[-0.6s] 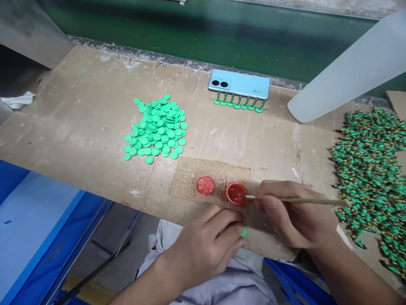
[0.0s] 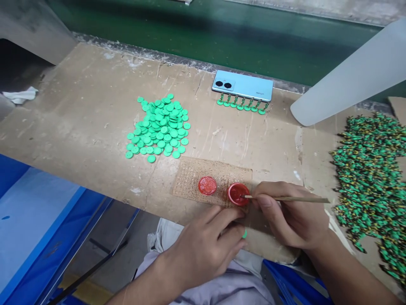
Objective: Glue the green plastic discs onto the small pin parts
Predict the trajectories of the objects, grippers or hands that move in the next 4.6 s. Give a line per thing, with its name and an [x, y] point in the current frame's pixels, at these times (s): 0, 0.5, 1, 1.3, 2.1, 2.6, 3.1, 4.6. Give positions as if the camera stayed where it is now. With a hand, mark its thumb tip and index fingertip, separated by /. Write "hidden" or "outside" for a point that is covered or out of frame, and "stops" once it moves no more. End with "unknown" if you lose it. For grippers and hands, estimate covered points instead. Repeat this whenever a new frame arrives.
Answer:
thin wooden glue applicator stick: [287, 199] [294, 200] [361, 229] [316, 226] [330, 262] [322, 260] [315, 259] [386, 264]
left hand: [245, 238]/[245, 231] [246, 239]/[245, 232] [243, 238]/[245, 232] [242, 236]/[245, 232] [242, 238]/[243, 234] [243, 236]/[246, 234] [243, 237]/[245, 233] [242, 237]/[246, 239]
right hand: [261, 193]/[253, 204] [263, 198]/[258, 209] [305, 219]/[288, 219] [281, 218]/[275, 219] [290, 248]/[283, 247] [278, 245]/[273, 242] [274, 242]/[268, 240] [365, 250]/[344, 244]

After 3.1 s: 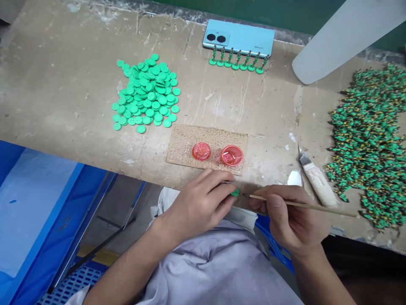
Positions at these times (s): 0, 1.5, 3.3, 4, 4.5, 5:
thin wooden glue applicator stick: [300, 205] [365, 189] [307, 134] [306, 187] [305, 219] [302, 218]
right hand: [263, 197]/[259, 196] [348, 183]/[328, 179] [257, 141]/[253, 149] unknown

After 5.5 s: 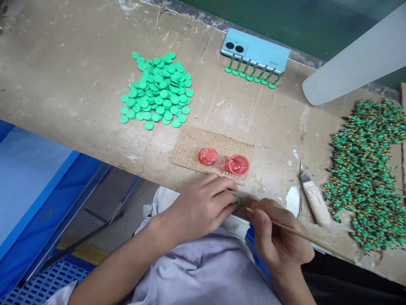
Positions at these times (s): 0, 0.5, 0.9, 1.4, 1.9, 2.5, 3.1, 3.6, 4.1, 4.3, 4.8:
thin wooden glue applicator stick: [298, 234] [278, 249] [283, 262] [281, 250] outside outside outside [355, 287] [322, 233] [314, 233] [297, 224]
green plastic disc: [239, 202] [238, 202] [239, 201] [237, 200] [239, 199] [244, 201] [258, 206] hidden hidden hidden [251, 204]
small green and black pin part: hidden hidden hidden hidden hidden hidden outside [298, 243] hidden hidden hidden
left hand: [238, 203]/[238, 204] [235, 203]/[237, 206] [236, 202]/[238, 205] [234, 201]/[238, 206] [235, 198]/[244, 201] [241, 205]/[248, 201] [250, 222]/[268, 224] [278, 233]/[300, 233] [237, 205]/[255, 206] stops
right hand: [252, 212]/[249, 215] [238, 212]/[242, 221] [241, 213]/[243, 226] [243, 212]/[243, 225] outside [394, 210]/[393, 207] outside [302, 252]/[315, 256] [298, 229]/[297, 210] [296, 230]/[290, 211] [276, 221]/[272, 210]

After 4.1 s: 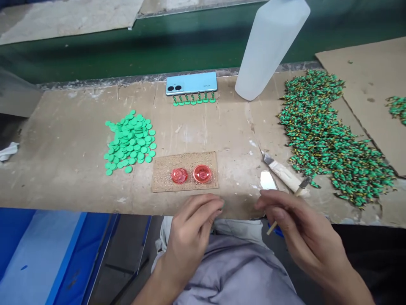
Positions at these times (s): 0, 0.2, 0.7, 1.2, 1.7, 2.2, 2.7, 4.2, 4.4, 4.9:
thin wooden glue applicator stick: [287, 208] [281, 210] [268, 208] [246, 205] [270, 204] [271, 197] [269, 199] [252, 202] [247, 203] [231, 218]
left hand: [214, 209]/[225, 205] [218, 210]/[230, 205] [215, 211]/[227, 207] [215, 219]/[225, 214] [220, 216]/[227, 212] [220, 214]/[227, 210] [220, 213]/[228, 210] [215, 208]/[229, 208] stops
right hand: [272, 212]/[260, 195] [270, 213]/[256, 198] [252, 211]/[243, 203] [231, 210]/[225, 207] [259, 213]/[253, 194] [261, 205]/[268, 171] [257, 206]/[261, 175] [238, 202]/[235, 208] [235, 203]/[233, 212] [226, 209]/[226, 223]

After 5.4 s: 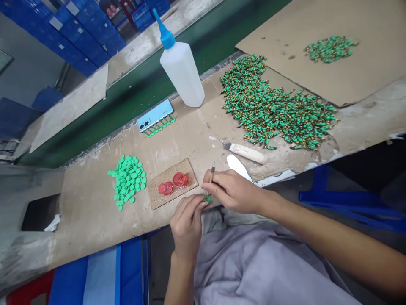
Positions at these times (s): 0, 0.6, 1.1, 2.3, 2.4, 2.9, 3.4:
thin wooden glue applicator stick: [211, 180] [204, 184] [194, 199] [200, 189] [199, 190] [193, 211] [212, 174]
left hand: [202, 200]/[208, 200] [201, 200]/[206, 200] [196, 201]/[203, 207] [200, 200]/[204, 198] [200, 200]/[203, 197] [199, 200]/[202, 207] [203, 200]/[206, 200]
right hand: [203, 185]/[211, 196] [199, 192]/[205, 200] [200, 206]/[205, 212] [200, 197]/[201, 202] [200, 199]/[202, 202] [202, 209]/[205, 214] [202, 177]/[212, 187]

